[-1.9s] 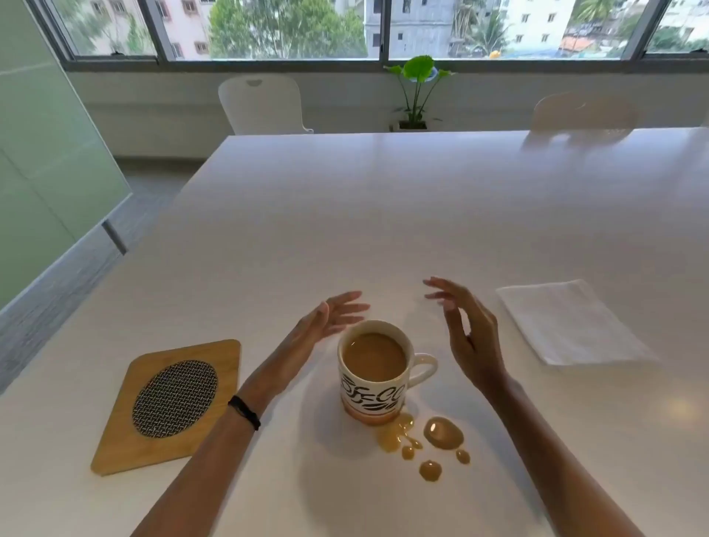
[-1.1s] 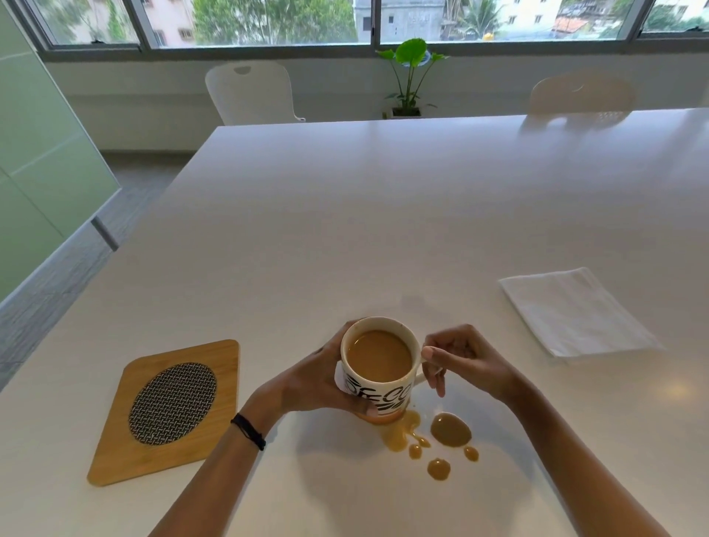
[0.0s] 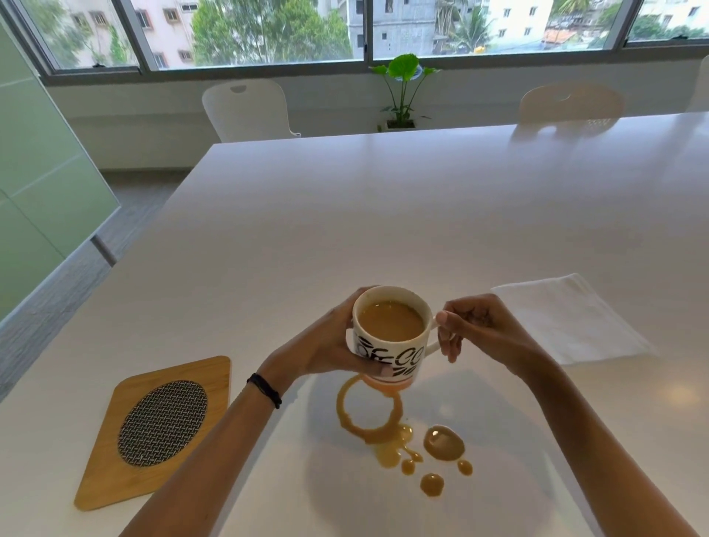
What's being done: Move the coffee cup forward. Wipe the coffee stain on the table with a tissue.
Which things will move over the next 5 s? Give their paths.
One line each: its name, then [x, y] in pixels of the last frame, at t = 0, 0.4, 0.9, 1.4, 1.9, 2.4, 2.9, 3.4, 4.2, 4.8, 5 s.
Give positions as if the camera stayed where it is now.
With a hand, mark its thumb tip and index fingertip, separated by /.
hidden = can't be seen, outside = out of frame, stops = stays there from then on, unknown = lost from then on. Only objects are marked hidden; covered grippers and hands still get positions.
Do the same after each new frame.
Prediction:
patterned coffee mug: [391, 337] [427, 279] [444, 254] [444, 258] stops
white paper tissue: [571, 318] [571, 318] [571, 318] [571, 318] [571, 318] [571, 318] [571, 318] [584, 312] [584, 314] [556, 284] [508, 311]
left hand: [391, 367]/[396, 292] [425, 302]/[428, 243] [443, 272]/[444, 226] [443, 277]/[442, 232] [442, 277]/[441, 233] [428, 270]/[423, 231] [355, 307]/[354, 278] [336, 311]/[337, 288] [336, 314]/[338, 293] [372, 322]/[379, 303] [409, 337]/[408, 307]
right hand: [436, 311]/[435, 333] [474, 252]/[469, 278] [483, 231]/[479, 252] [479, 239]/[475, 257] [493, 235]/[486, 237] [506, 302]/[514, 298] [517, 311]/[521, 301] [527, 306]/[528, 286] [529, 306]/[523, 292] [569, 278]/[564, 265] [526, 289]/[530, 269]

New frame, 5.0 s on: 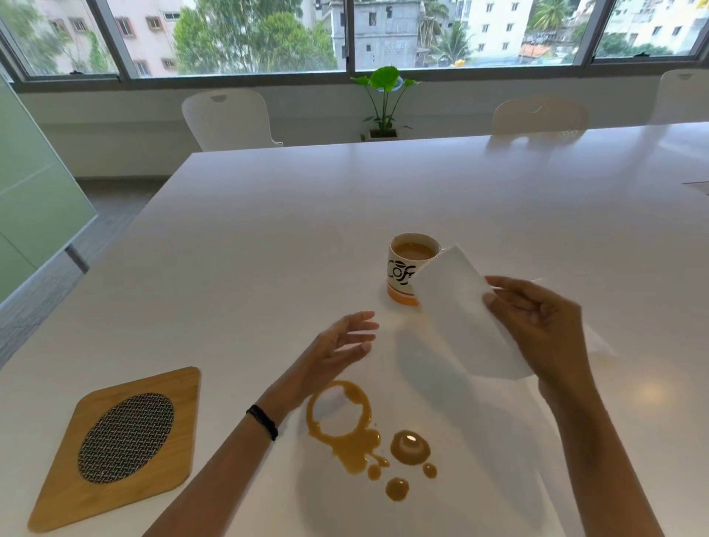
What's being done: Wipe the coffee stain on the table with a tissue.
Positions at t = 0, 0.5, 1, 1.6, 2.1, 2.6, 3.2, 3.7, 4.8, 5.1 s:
white paper tissue: [468, 316] [396, 336] [405, 325] [366, 429] [353, 433] [368, 436] [368, 457] [472, 402] [414, 401] [420, 371]
left hand: [375, 343]/[376, 314] [360, 325]/[354, 297] [316, 316]/[323, 306] [300, 347]/[305, 330] [301, 349]/[306, 332] [301, 349]/[306, 333] [301, 349]/[306, 332] [301, 349]/[306, 333] [327, 337]/[338, 327] [335, 336]/[363, 330]
right hand: [482, 294]/[483, 276] [440, 318]/[433, 294] [410, 335]/[402, 332] [354, 466]/[337, 417] [368, 429]/[346, 413] [379, 467]/[360, 424] [353, 498]/[342, 444] [492, 410]/[454, 415] [441, 401]/[407, 415] [468, 362]/[430, 354]

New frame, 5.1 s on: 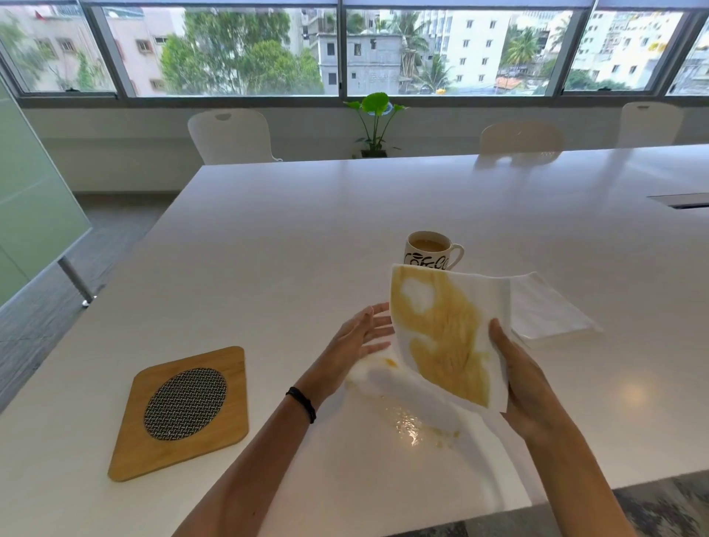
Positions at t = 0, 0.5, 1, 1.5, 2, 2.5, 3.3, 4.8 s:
white paper tissue: [450, 332] [436, 329] [417, 312] [410, 299] [372, 295] [368, 366] [404, 368] [425, 400]
left hand: [374, 309]/[395, 306] [390, 331]/[392, 308] [389, 327]/[387, 295] [379, 306]/[401, 295] [322, 303]/[330, 296] [322, 325]/[314, 301] stops
right hand: [490, 321]/[457, 318] [472, 312]/[454, 315] [444, 298]/[433, 293] [398, 295]/[397, 294] [401, 313]/[378, 279] [366, 373]/[336, 354] [411, 373]/[377, 351] [429, 408]/[406, 376]

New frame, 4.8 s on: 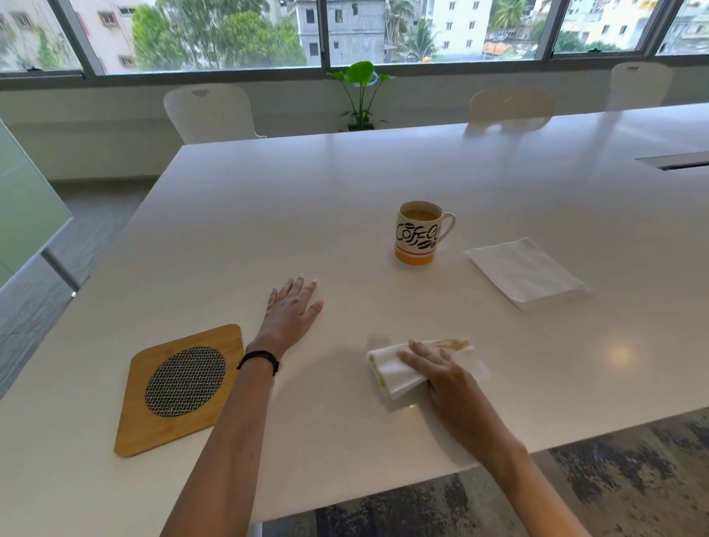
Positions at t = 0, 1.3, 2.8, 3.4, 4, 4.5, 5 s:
white paper tissue: [421, 364] [445, 397] [433, 436] [395, 398] [439, 298] [406, 319] [395, 316]
left hand: [318, 300]/[312, 278] [319, 300]/[312, 279] [324, 306]/[319, 284] [333, 301]/[334, 283] [387, 300]/[408, 302] [379, 299]/[389, 288] [378, 296]/[378, 282]
right hand: [426, 372]/[402, 343] [448, 405]/[429, 369] [431, 450]/[404, 425] [413, 411]/[396, 398] [445, 297]/[438, 277] [413, 302]/[391, 300] [395, 317]/[380, 310]

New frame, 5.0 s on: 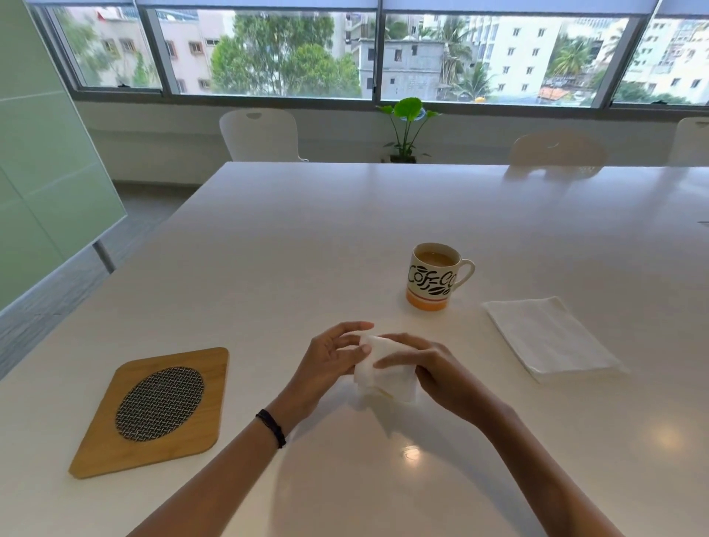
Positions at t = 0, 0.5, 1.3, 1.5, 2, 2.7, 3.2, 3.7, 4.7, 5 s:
patterned coffee mug: [432, 277] [432, 277] [434, 273] [436, 273] [438, 272] [445, 241] [440, 234] [444, 233] [425, 225] [408, 222]
white paper tissue: [387, 369] [376, 362] [446, 332] [478, 320] [499, 290] [453, 286] [436, 290] [452, 282] [479, 269] [444, 274]
left hand: [371, 344]/[375, 327] [368, 340]/[366, 324] [438, 286]/[412, 244] [449, 287]/[408, 230] [454, 282]/[413, 226] [458, 250]/[419, 195] [452, 243]/[414, 190] [457, 241]/[419, 189] [436, 237]/[400, 192] [420, 235]/[384, 191]
right hand: [386, 370]/[370, 359] [385, 368]/[368, 359] [450, 336]/[446, 318] [482, 320]/[501, 289] [505, 291]/[516, 290] [459, 281]/[454, 276] [442, 291]/[436, 284] [454, 275]/[452, 269] [493, 273]/[483, 264] [450, 289]/[439, 267]

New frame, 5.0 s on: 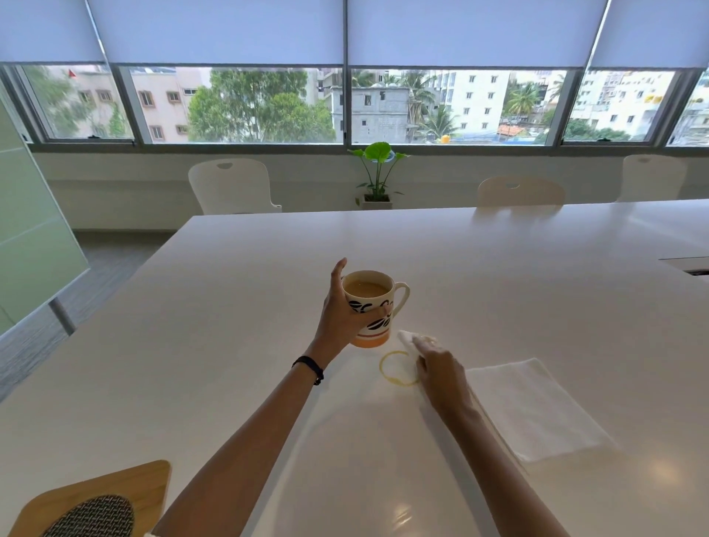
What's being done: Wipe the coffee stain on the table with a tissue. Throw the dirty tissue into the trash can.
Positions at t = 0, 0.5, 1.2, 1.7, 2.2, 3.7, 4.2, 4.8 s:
patterned coffee mug: [368, 309] [368, 320] [379, 329] [395, 337] [394, 336] [396, 328] stops
white paper tissue: [417, 343] [397, 368] [405, 390] [443, 377] [430, 384] outside outside outside
left hand: [386, 308]/[347, 261] [385, 318]/[346, 269] [397, 331]/[361, 285] [415, 341]/[380, 293] [416, 341]/[377, 292] [74, 432]/[79, 397] outside outside
right hand: [424, 360]/[411, 335] [409, 380]/[380, 372] [414, 407]/[389, 398] [454, 386]/[440, 370] [442, 397]/[422, 385] [328, 526]/[283, 483] outside outside

